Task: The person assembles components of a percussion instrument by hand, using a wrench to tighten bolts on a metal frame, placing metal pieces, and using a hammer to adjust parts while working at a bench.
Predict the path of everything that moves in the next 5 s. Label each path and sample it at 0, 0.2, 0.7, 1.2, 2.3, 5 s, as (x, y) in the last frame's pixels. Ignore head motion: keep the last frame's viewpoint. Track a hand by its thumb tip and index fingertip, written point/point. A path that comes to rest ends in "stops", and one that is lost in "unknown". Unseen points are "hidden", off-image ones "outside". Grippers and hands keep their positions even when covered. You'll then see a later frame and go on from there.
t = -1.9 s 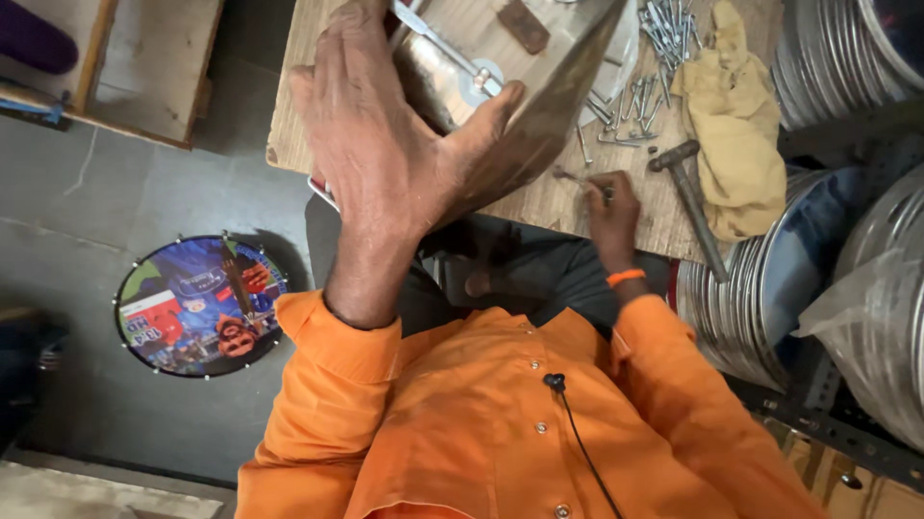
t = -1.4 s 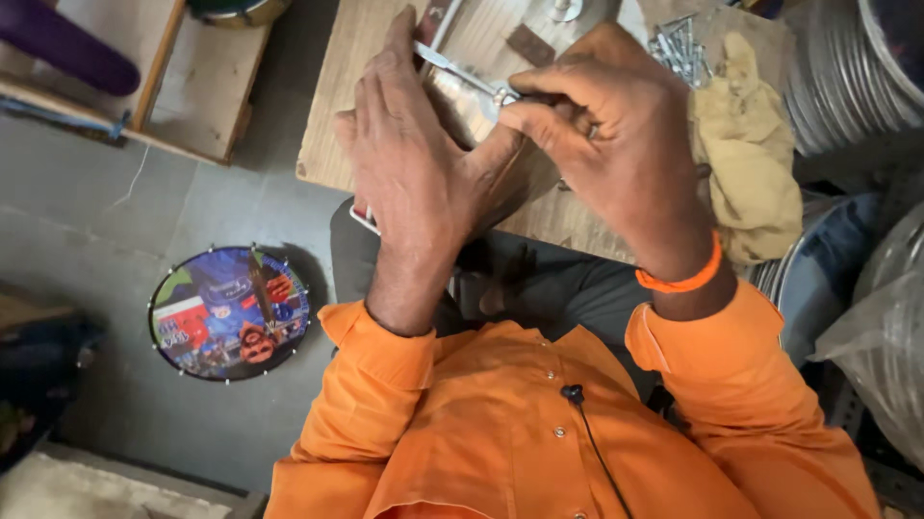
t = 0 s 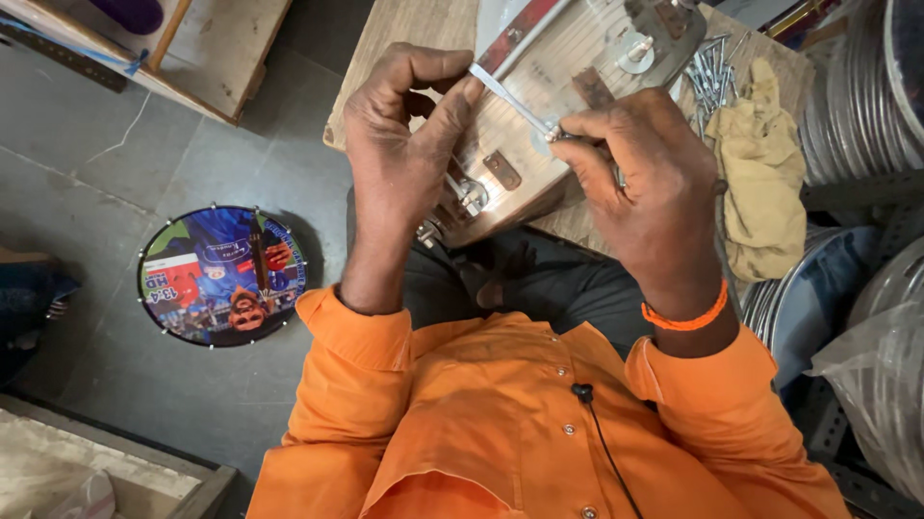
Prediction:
metal drum shell with red rim: (541, 115) (537, 117) (554, 124) (545, 128) (567, 116) (566, 139)
small metal nut: (557, 134) (553, 139) (610, 108) (638, 110) hidden hidden
left hand: (473, 89)/(466, 68) (476, 77)/(470, 63) (507, 122)/(486, 72) (501, 115)/(476, 73) (504, 122)/(493, 84) (548, 19)/outside
right hand: (559, 138)/(579, 127) (554, 145)/(576, 132) (601, 110)/(620, 103) (632, 107)/(643, 96) (565, 166)/(580, 140) unknown

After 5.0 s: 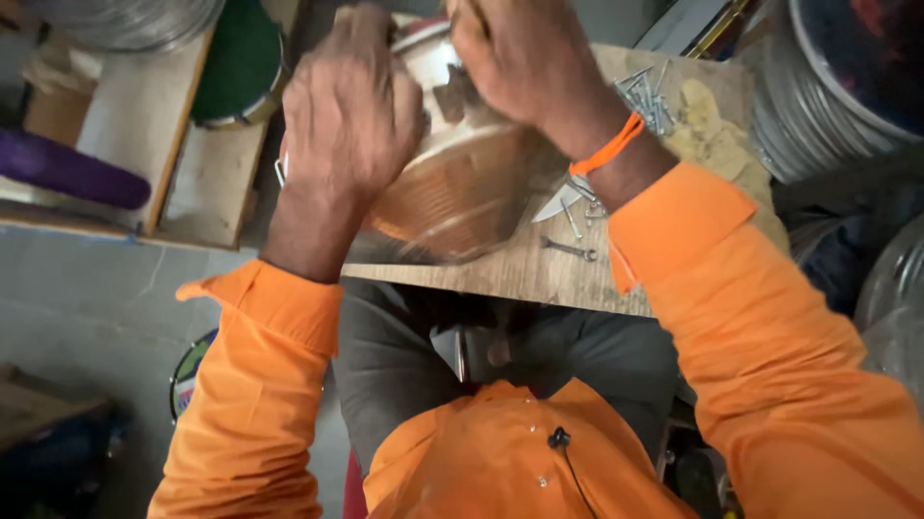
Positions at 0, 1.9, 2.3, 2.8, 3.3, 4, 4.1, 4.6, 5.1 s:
metal drum shell with red rim: (448, 159) (521, 149) (522, 154) (506, 167) (480, 153) (441, 102) (439, 97) (417, 117) (406, 133)
metal hammer: hidden hidden (615, 9) outside outside (639, 188) (647, 190) (658, 196) (658, 196)
left hand: (384, 53)/(378, 11) (467, 52)/(500, 19) (459, 65)/(491, 37) (444, 76)/(474, 52) (397, 46)/(421, 16) outside outside (308, 67)/(314, 11) (355, 108)/(316, 45)

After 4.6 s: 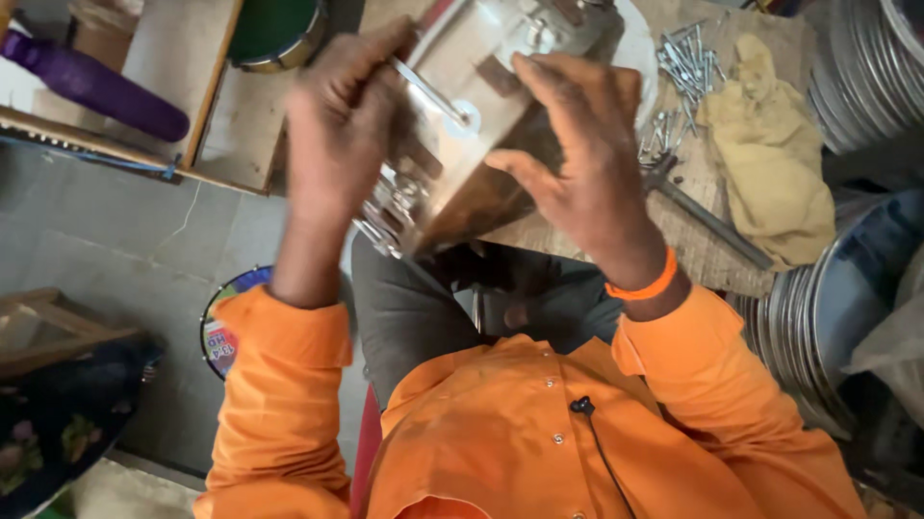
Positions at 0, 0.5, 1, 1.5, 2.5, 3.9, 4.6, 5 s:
metal drum shell with red rim: (476, 123) (466, 137) (470, 135) (474, 136) (493, 130) (506, 144) (505, 149) (512, 137)
left hand: (385, 76)/(396, 29) (422, 114)/(396, 58) (433, 132)/(384, 57) (444, 129)/(414, 81) (438, 110)/(411, 67) (469, 106)/(449, 62) (471, 105)/(449, 73) (469, 114)/(449, 60)
right hand: (483, 159)/(519, 53) (490, 150)/(501, 108) (489, 161)/(509, 111) (493, 132)/(510, 97) (637, 204)/(634, 193) (553, 108)/(567, 97) (543, 108)/(555, 96) (539, 109)/(550, 93)

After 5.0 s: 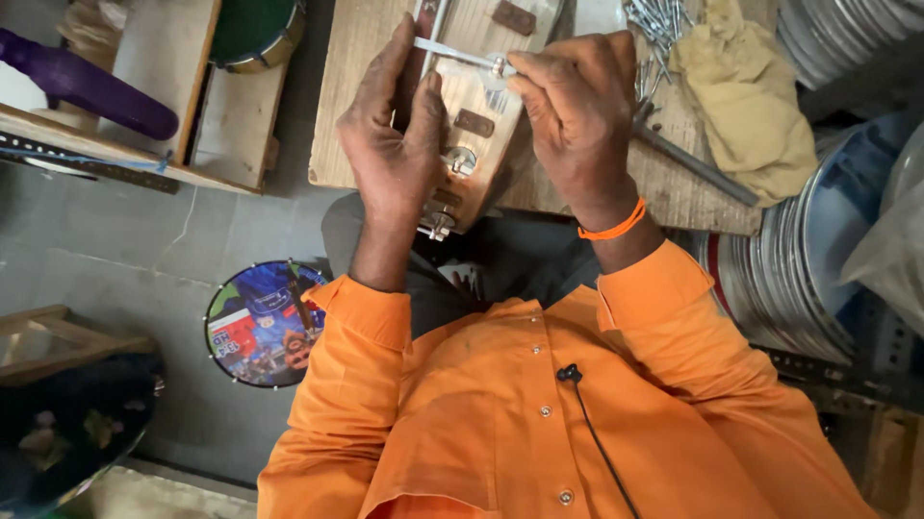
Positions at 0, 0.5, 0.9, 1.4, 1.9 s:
small metal nut: (508, 68) (522, 73) (516, 86) (517, 97) (506, 97)
left hand: (429, 80)/(400, 23) (440, 89)/(414, 28) (442, 94)/(412, 43) (439, 106)/(406, 57) (429, 105)/(394, 59)
right hand: (500, 67)/(509, 48) (518, 94)/(530, 69) (508, 108)/(521, 68) (505, 110)/(525, 86) (502, 111)/(505, 77)

